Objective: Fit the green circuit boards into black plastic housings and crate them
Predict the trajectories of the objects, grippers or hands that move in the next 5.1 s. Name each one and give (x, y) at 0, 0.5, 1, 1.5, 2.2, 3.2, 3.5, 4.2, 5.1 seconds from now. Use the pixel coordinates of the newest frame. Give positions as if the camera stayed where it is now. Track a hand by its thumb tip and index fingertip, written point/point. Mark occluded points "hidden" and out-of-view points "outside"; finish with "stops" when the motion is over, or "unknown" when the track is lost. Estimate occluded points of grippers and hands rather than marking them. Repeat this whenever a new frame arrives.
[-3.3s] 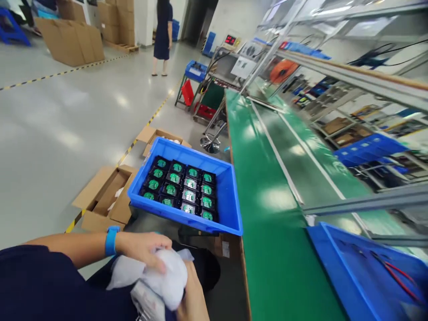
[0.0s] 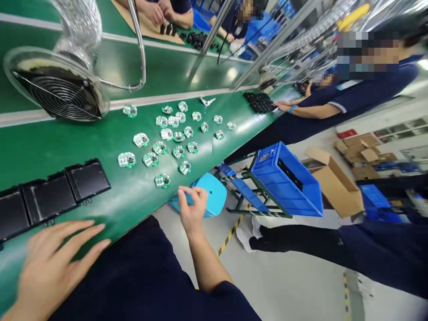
round green circuit board: (163, 181) (164, 182) (103, 211) (80, 180) (95, 177) (94, 179) stops
left hand: (109, 240)/(108, 227) (125, 219)/(125, 209) (97, 209)/(96, 203) (72, 178)/(70, 176) (90, 175)/(90, 176) (92, 200)/(92, 182) (93, 201)/(92, 183) (102, 189)/(100, 169) (121, 152)/(119, 156)
right hand: (177, 192)/(175, 189) (171, 183)/(170, 185) (103, 206)/(108, 219) (126, 201)/(117, 195) (131, 200)/(122, 195) (90, 201)/(100, 179) (90, 202)/(98, 178) (134, 177)/(130, 164) (140, 166)/(141, 160)

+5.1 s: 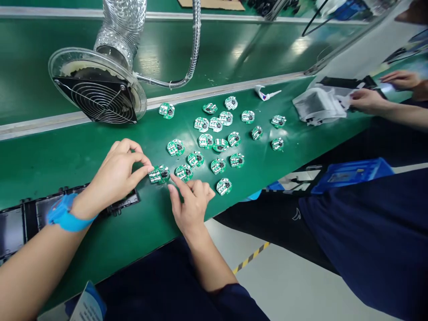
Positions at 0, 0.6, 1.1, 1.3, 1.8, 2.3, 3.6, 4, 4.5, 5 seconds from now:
round green circuit board: (159, 175) (110, 237) (80, 214) (92, 202) (96, 201) (91, 203) stops
round green circuit board: (224, 186) (224, 186) (224, 186) (224, 186) (224, 186) (224, 186) (224, 186) (220, 186) (149, 237) (28, 232)
left hand: (152, 167)/(149, 167) (100, 236)/(98, 231) (68, 215)/(65, 212) (87, 201)/(84, 201) (90, 199)/(88, 200) (91, 229)/(82, 210) (142, 247)/(152, 245) (165, 234)/(171, 228) (142, 239)/(141, 223) (16, 235)/(12, 228)
right hand: (171, 185)/(172, 175) (109, 232)/(104, 243) (132, 239)/(119, 234) (135, 235)/(122, 231) (136, 235)/(123, 230) (98, 240)/(98, 210) (248, 190)/(241, 186) (231, 183)/(229, 185) (146, 232)/(144, 233) (112, 236)/(105, 232)

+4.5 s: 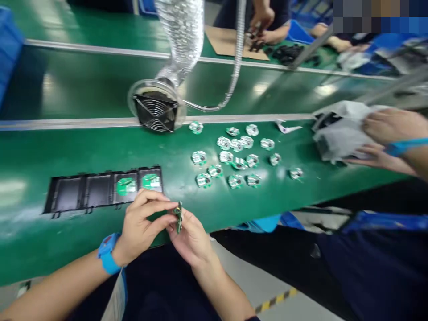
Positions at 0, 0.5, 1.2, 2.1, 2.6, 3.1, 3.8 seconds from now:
round green circuit board: (179, 217) (91, 192) (102, 188) stops
left hand: (176, 216)/(177, 203) (84, 191)/(83, 185) (99, 187)/(99, 183) (99, 209)/(99, 191) (100, 206)/(101, 193) (106, 223)/(112, 211) (146, 212)/(151, 207)
right hand: (178, 212)/(173, 215) (146, 213)/(139, 209) (155, 218)/(147, 215) (90, 214)/(102, 189) (91, 213)/(101, 190) (189, 193)/(186, 186) (208, 190)/(206, 193)

